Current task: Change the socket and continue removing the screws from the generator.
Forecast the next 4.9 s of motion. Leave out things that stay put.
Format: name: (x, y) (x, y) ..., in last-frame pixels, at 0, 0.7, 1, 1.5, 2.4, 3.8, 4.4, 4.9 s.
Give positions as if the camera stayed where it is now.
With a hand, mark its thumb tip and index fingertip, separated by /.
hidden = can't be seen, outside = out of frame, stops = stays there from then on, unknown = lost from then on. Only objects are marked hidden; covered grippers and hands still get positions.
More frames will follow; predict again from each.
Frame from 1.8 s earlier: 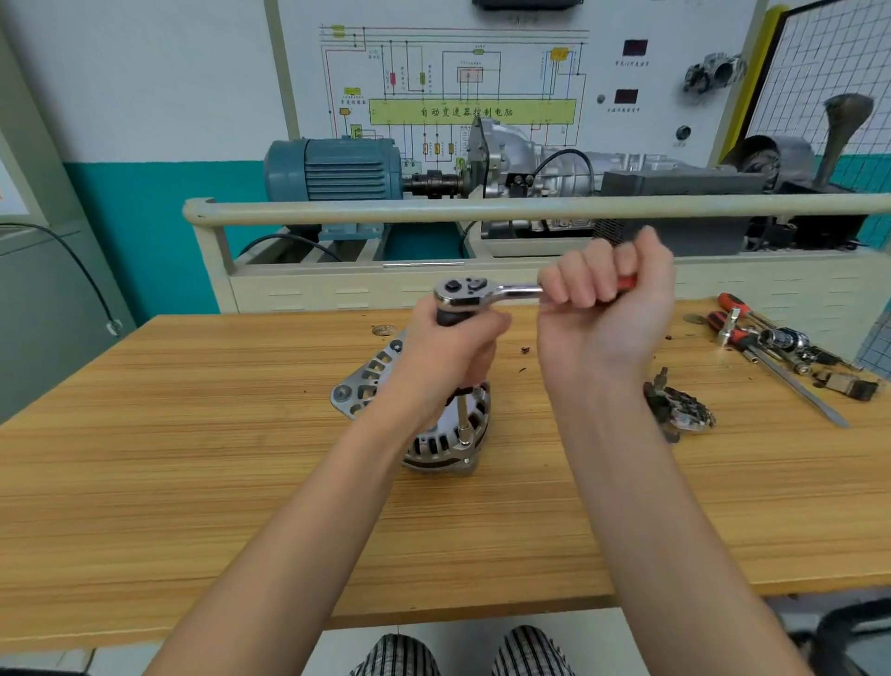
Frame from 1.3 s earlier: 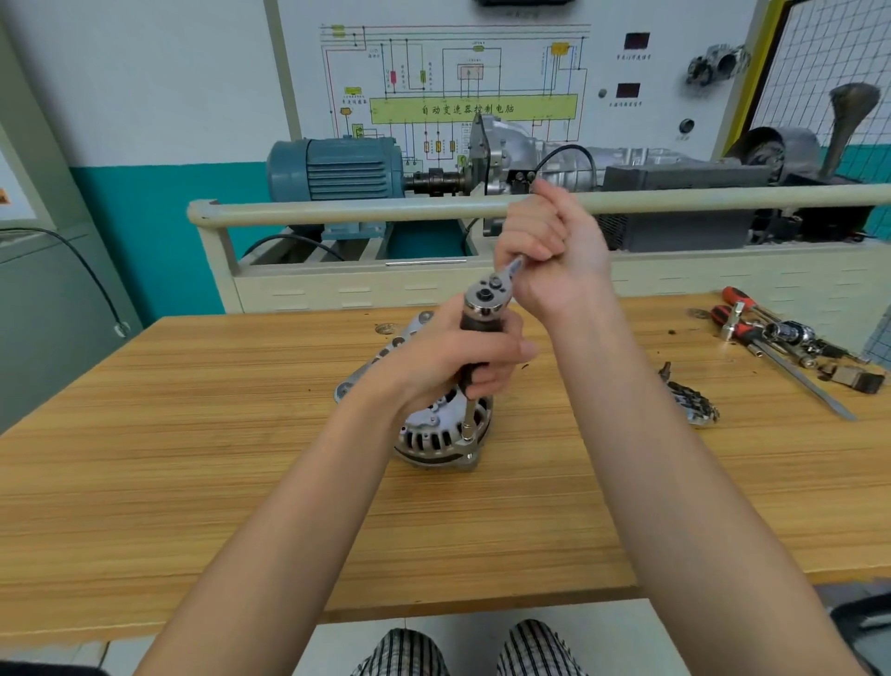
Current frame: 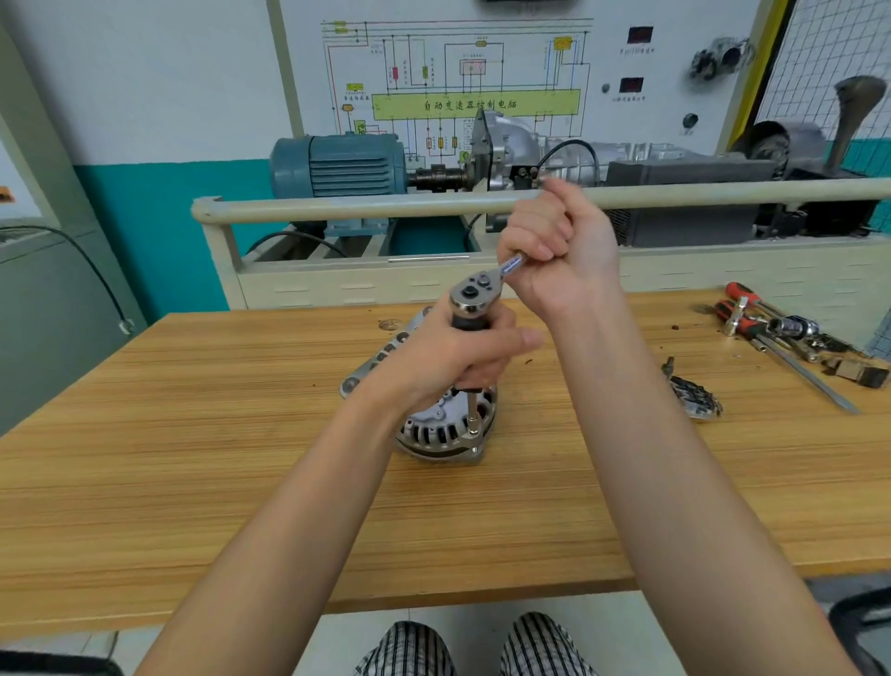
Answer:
ratchet wrench with red handle and socket extension: (507, 266) (509, 270) (500, 281) (514, 294) (505, 268) (521, 265) (528, 271) (514, 291)
left hand: (548, 345)/(493, 363) (526, 317)/(487, 337) (499, 308)/(473, 324) (505, 305)/(487, 323) (519, 329)/(493, 340) (541, 336)/(514, 353) (532, 328)/(505, 345) (502, 301)/(491, 313)
right hand: (544, 181)/(571, 219) (589, 191)/(606, 232) (631, 206)/(618, 270) (656, 244)/(623, 309) (585, 184)/(604, 229) (571, 183)/(600, 225) (613, 194)/(629, 240) (664, 241)/(641, 299)

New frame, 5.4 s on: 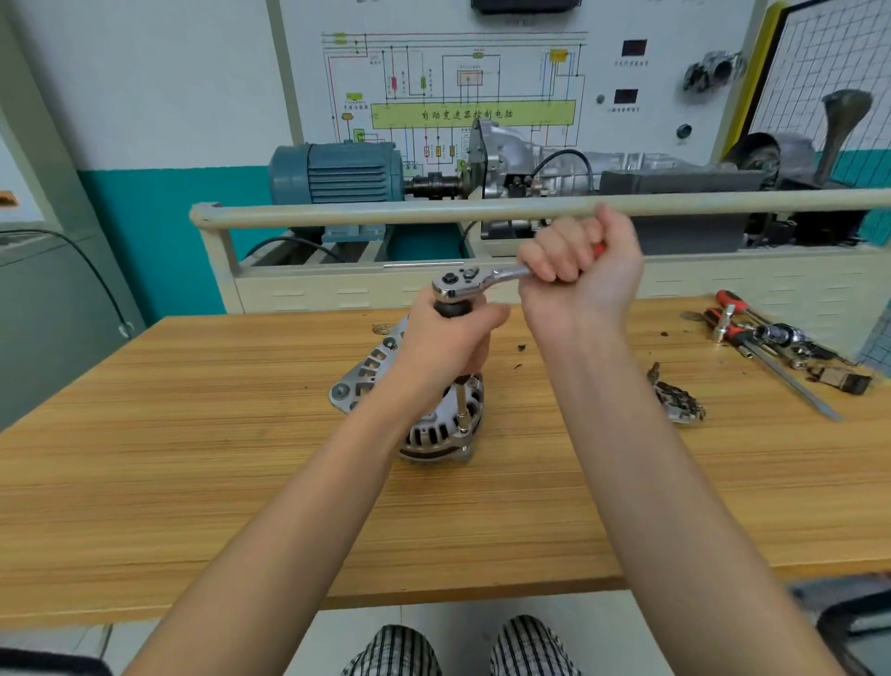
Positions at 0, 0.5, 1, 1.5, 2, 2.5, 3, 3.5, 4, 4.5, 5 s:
ratchet wrench with red handle and socket extension: (501, 273) (513, 268) (500, 284) (501, 297) (501, 270) (513, 267) (503, 278) (496, 289) (402, 223) (399, 275) (372, 271)
long silver screw: hidden hidden hidden hidden hidden hidden hidden hidden (459, 430) (452, 416) (565, 361)
left hand: (500, 312)/(475, 333) (532, 338)/(500, 353) (503, 322)/(481, 339) (490, 307)/(474, 324) (510, 315)/(472, 331) (538, 335)/(507, 355) (497, 310)/(481, 326) (483, 301)/(475, 316) (393, 250)/(375, 257) (383, 296)/(368, 306) (368, 294)/(348, 304)
right hand: (578, 205)/(593, 243) (548, 195)/(579, 230) (604, 214)/(607, 270) (635, 252)/(618, 314) (577, 200)/(594, 237) (549, 190)/(579, 226) (598, 209)/(611, 255) (601, 224)/(601, 281) (447, 425)/(454, 414) (445, 411)/(447, 398) (572, 361)/(578, 354)

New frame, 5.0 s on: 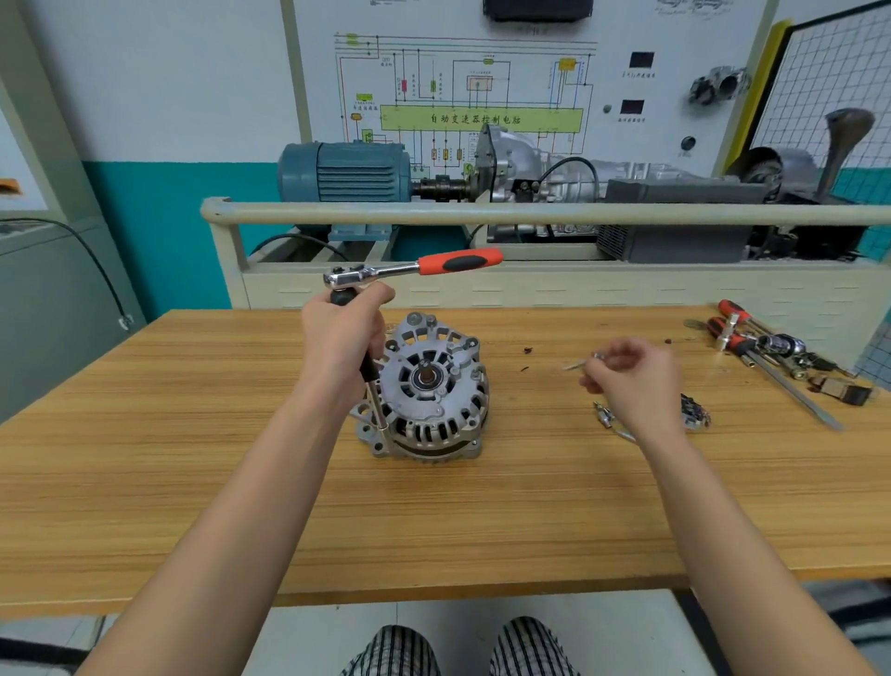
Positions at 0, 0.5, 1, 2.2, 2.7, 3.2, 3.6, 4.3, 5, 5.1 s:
ratchet wrench with red handle and socket extension: (395, 269) (385, 250) (341, 237) (398, 277) (404, 341) (419, 332) (424, 313) (440, 292) (415, 296) (415, 318)
long silver screw: (581, 364) (598, 420) hidden (577, 423) stops
left hand: (390, 292)/(372, 300) (382, 276)/(360, 287) (338, 261)/(322, 272) (385, 298)/(366, 316) (415, 312)/(395, 343) (428, 338)/(402, 357) (431, 332)/(407, 350) (432, 326)/(408, 343) (425, 325)/(396, 344) (413, 328)/(391, 339)
right hand: (585, 365)/(592, 357) (607, 435)/(614, 428) (517, 363)/(508, 351) (426, 373)/(421, 356) (387, 411)/(410, 285) (474, 318)/(484, 394) (495, 258)/(502, 311) (500, 221)/(512, 263) (478, 220)/(495, 272) (502, 267)/(493, 337)

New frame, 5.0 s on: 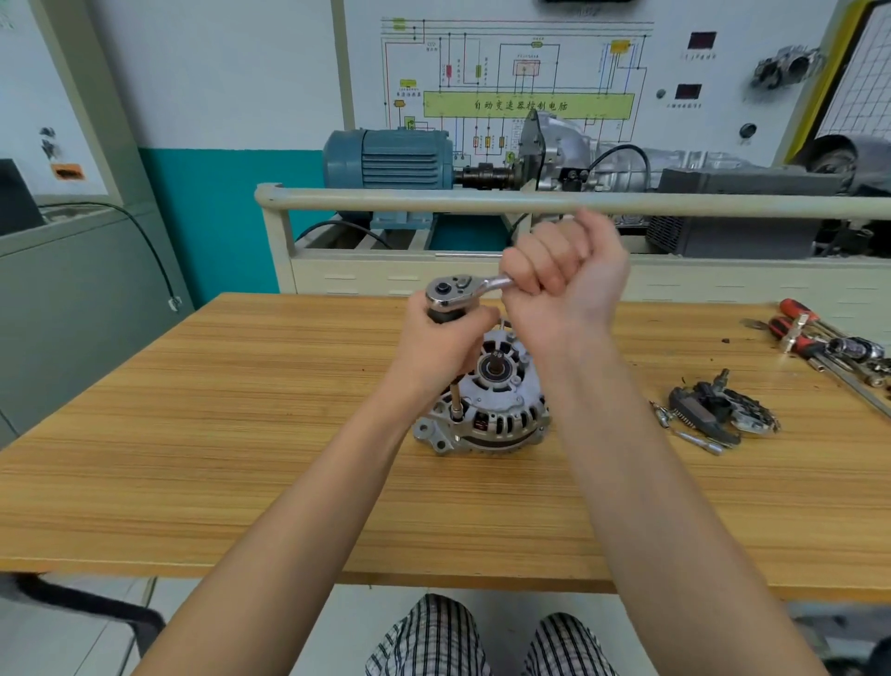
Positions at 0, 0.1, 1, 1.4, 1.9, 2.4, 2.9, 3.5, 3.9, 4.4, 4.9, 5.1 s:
ratchet wrench with red handle and socket extension: (493, 283) (496, 306) (493, 302) (503, 297) (506, 276) (504, 275) (500, 304) (497, 315) (497, 280) (494, 270) (499, 299) (502, 275)
left hand: (497, 314)/(472, 332) (483, 316)/(466, 327) (490, 325)/(474, 339) (489, 315)/(473, 323) (526, 324)/(484, 340) (527, 341)/(493, 356) (497, 321)/(480, 338) (487, 328)/(471, 341) (498, 316)/(476, 334) (526, 340)/(485, 352) (501, 323)/(481, 342) (531, 338)/(500, 355)
right hand: (562, 206)/(586, 260) (598, 255)/(593, 327) (597, 237)/(596, 313) (598, 238)/(602, 302) (548, 204)/(582, 245) (538, 198)/(576, 241) (595, 234)/(606, 305) (610, 254)/(605, 332) (558, 206)/(586, 253) (513, 191)/(557, 224) (600, 232)/(604, 301) (519, 197)/(561, 231)

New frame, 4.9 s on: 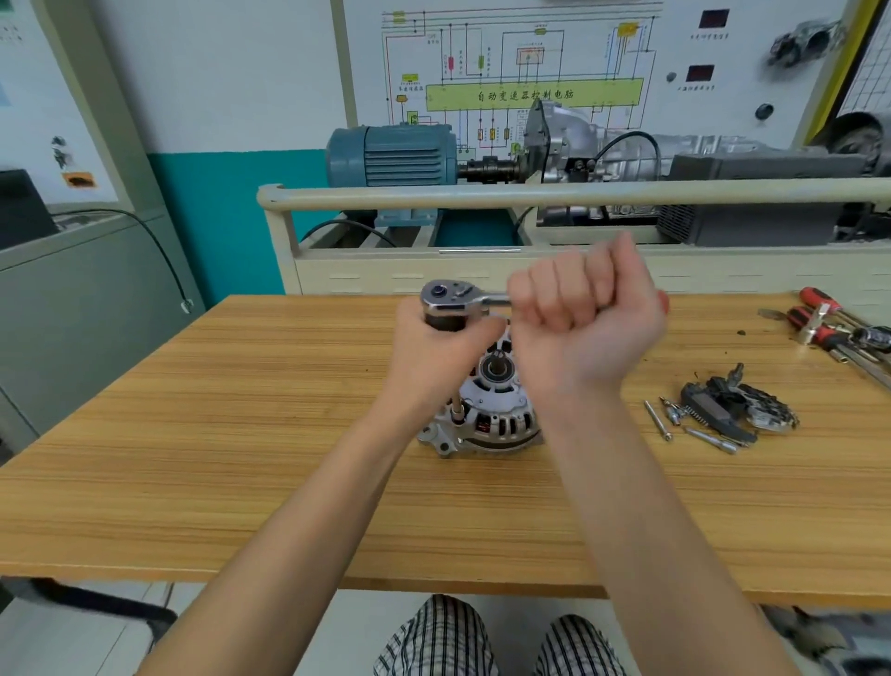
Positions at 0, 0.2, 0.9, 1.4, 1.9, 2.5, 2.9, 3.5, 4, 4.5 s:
ratchet wrench with red handle and socket extension: (493, 300) (497, 275) (488, 270) (479, 283) (487, 314) (486, 300) (483, 269) (474, 288) (487, 308) (470, 271)
left hand: (498, 324)/(476, 345) (528, 339)/(495, 358) (525, 335)/(479, 353) (508, 334)/(475, 348) (472, 329)/(456, 338) (483, 314)/(456, 330) (525, 345)/(481, 357) (497, 333)/(471, 344) (475, 319)/(461, 325) (494, 323)/(459, 343)
right hand: (598, 227)/(600, 301) (515, 191)/(558, 226) (507, 188)/(548, 221) (548, 192)/(575, 247) (605, 263)/(598, 344) (584, 229)/(589, 303) (503, 185)/(548, 220) (568, 202)/(579, 268) (604, 264)/(593, 344) (511, 187)/(547, 230)

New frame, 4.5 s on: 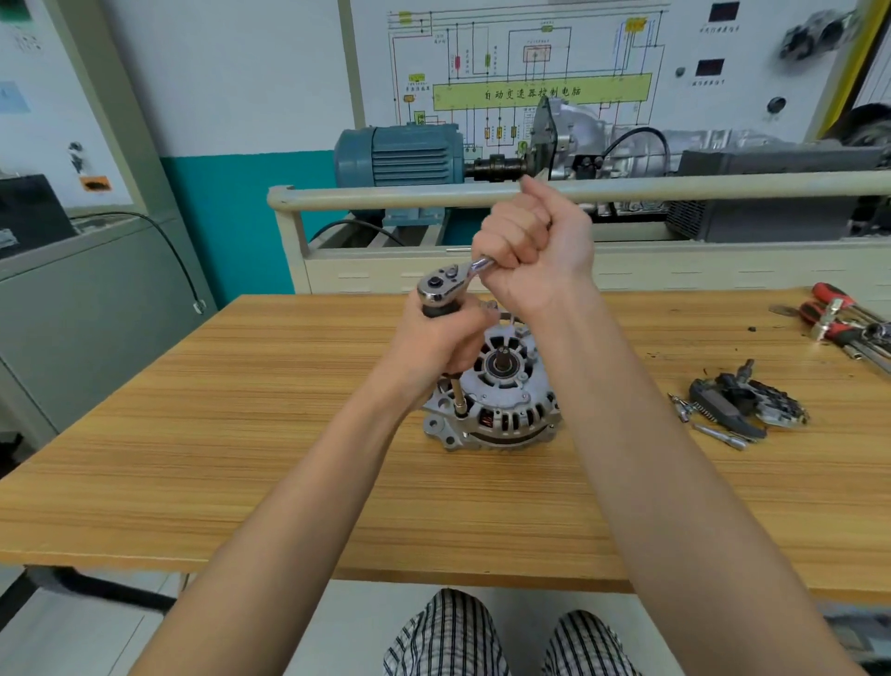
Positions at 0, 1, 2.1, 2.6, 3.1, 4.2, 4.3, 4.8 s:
ratchet wrench with red handle and socket extension: (476, 268) (483, 308) (480, 278) (480, 270) (466, 290) (454, 303) (456, 295) (448, 296)
left hand: (500, 318)/(466, 337) (484, 322)/(461, 336) (482, 305)/(454, 317) (509, 326)/(466, 343) (490, 335)/(461, 347) (466, 304)/(440, 318) (472, 313)/(446, 324) (458, 307)/(433, 315)
right hand: (517, 184)/(552, 226) (594, 245)/(597, 323) (564, 204)/(573, 263) (516, 185)/(552, 227) (542, 197)/(562, 256) (561, 254)/(550, 335) (553, 216)/(556, 294) (547, 230)/(544, 307)

